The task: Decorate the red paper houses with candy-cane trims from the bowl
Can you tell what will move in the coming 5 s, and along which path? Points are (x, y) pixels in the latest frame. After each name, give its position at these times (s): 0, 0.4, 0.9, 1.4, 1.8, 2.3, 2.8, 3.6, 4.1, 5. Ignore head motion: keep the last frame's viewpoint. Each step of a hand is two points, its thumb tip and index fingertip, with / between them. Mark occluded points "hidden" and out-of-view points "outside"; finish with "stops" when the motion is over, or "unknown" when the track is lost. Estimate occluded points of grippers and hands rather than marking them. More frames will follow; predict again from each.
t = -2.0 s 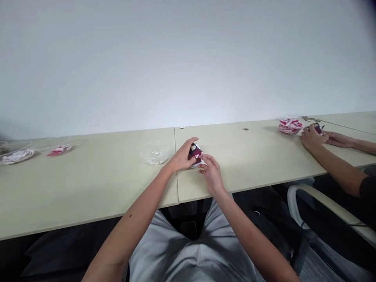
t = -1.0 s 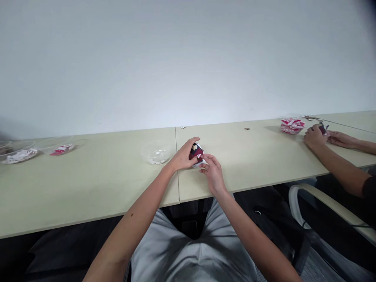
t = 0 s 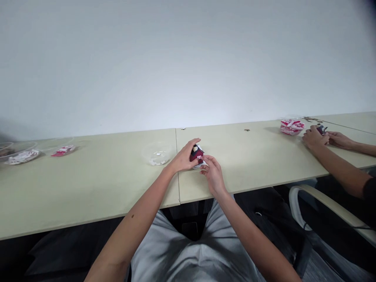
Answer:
red paper house with dark roof: (197, 156) (197, 156) (198, 156) (198, 155) (194, 150) (105, 161) (97, 159) (84, 156) hidden hidden
red paper house with dark roof: (321, 131) (321, 131) (321, 131) (321, 131) (321, 131) (241, 142) (233, 144) (231, 146) (219, 153) (212, 158)
left hand: (197, 159)/(201, 140) (196, 159)/(201, 140) (196, 159)/(201, 140) (200, 159)/(201, 140) (197, 153)/(194, 135) (114, 156)/(101, 144) unknown
right hand: (204, 158)/(204, 158) (204, 158)/(204, 157) (204, 158)/(204, 158) (204, 158)/(204, 158) (215, 151)/(215, 151) (237, 147)/(248, 131) (233, 146)/(241, 133) (228, 146)/(237, 133) (216, 156)/(223, 139) (208, 165)/(215, 145)

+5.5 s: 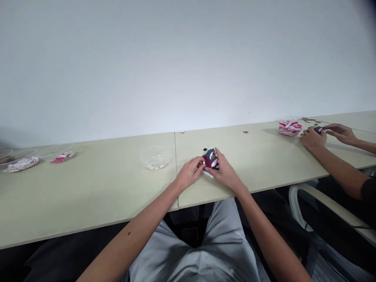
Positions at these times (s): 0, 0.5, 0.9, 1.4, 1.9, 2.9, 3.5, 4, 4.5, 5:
small candy-cane striped trim: (203, 162) (203, 163) (202, 164) (203, 164) (204, 163) (204, 163) (204, 163) (204, 164) (205, 163) (209, 171)
left hand: (204, 165)/(206, 164) (205, 167)/(208, 166) (205, 167)/(206, 164) (204, 167)/(206, 163) (204, 167)/(203, 163) (204, 167)/(203, 165) (204, 167)/(203, 165) (205, 167)/(203, 166) (204, 166)/(203, 166) (210, 175)/(205, 155)
right hand: (206, 169)/(214, 148) (208, 165)/(212, 149) (208, 165)/(212, 149) (208, 165)/(212, 150) (208, 165)/(212, 150) (208, 166)/(212, 149) (208, 166)/(212, 149) (208, 166)/(213, 149) (210, 164)/(210, 151) (213, 167)/(209, 156)

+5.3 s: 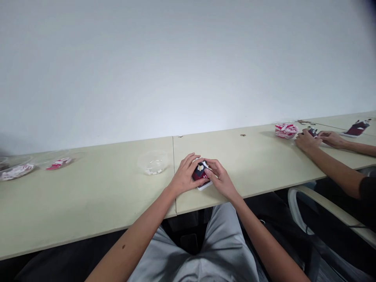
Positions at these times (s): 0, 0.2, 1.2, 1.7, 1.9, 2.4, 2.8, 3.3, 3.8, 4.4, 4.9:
small candy-cane striped trim: (206, 176) (205, 176) (205, 176) (205, 176) (204, 174) (205, 175) (205, 176) (204, 175) (205, 176) (197, 176) hidden
left hand: (207, 180)/(205, 160) (206, 179)/(205, 159) (207, 179)/(205, 160) (207, 179)/(205, 160) (206, 179)/(201, 156) (206, 179)/(202, 156) (206, 179)/(205, 159) (205, 178)/(205, 159) (206, 178)/(206, 158) (198, 179)/(201, 166) unknown
right hand: (206, 170)/(204, 162) (206, 171)/(204, 161) (208, 162)/(203, 161) (206, 162)/(200, 159) (206, 162)/(201, 161) (207, 163)/(200, 158) (207, 163)/(201, 160) (207, 163)/(201, 160) (206, 163)/(201, 160) (211, 162)/(206, 160) (243, 152)/(243, 147)

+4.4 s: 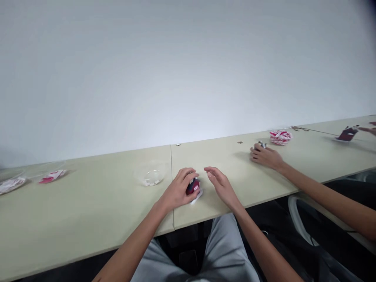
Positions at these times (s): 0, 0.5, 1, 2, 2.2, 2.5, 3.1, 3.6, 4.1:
red paper house with dark roof: (194, 188) hidden hidden (56, 199) stops
red paper house with dark roof: (260, 147) (260, 147) (237, 154) (207, 172) (207, 172) (208, 173) (204, 176) stops
small candy-cane striped trim: (196, 188) hidden hidden (70, 193) stops
right hand: (210, 173)/(205, 170) (241, 162)/(240, 156) (233, 156)/(242, 142) (205, 177)/(212, 156) (206, 178)/(212, 158) (207, 178)/(212, 158) (203, 181)/(207, 161) (199, 184)/(205, 164) (199, 183)/(206, 164)

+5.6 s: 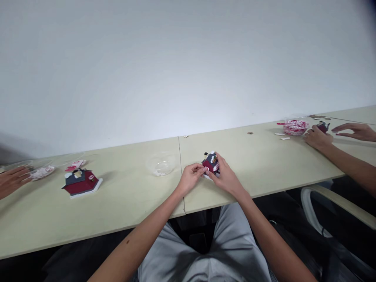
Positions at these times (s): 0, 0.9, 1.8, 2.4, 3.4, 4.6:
left hand: (208, 168)/(207, 171) (208, 168)/(207, 171) (207, 167)/(207, 170) (205, 166)/(204, 172) (203, 164)/(201, 172) (199, 163)/(198, 170)

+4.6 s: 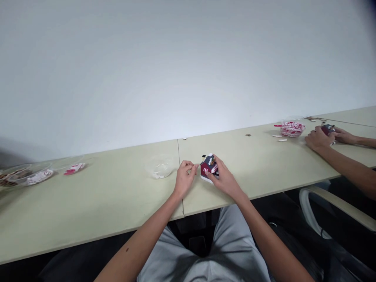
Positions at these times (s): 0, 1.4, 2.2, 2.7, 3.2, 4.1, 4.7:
red paper house with dark roof: (209, 168) (209, 167) (208, 168) (207, 168) (207, 168) (204, 176) (204, 177)
small candy-cane striped trim: (205, 170) (204, 170) (202, 171) (202, 170) (202, 170) (207, 180) (208, 181)
left hand: (197, 166)/(197, 172) (204, 172)/(204, 172) (203, 171)/(202, 172) (202, 170)/(201, 173) (203, 171)/(202, 174) (209, 183)/(206, 162) (210, 184)/(208, 166)
right hand: (208, 172)/(212, 154) (207, 173)/(213, 155) (208, 173)/(211, 156) (208, 173)/(210, 156) (208, 173)/(210, 156) (203, 183)/(201, 161) (203, 184)/(200, 164)

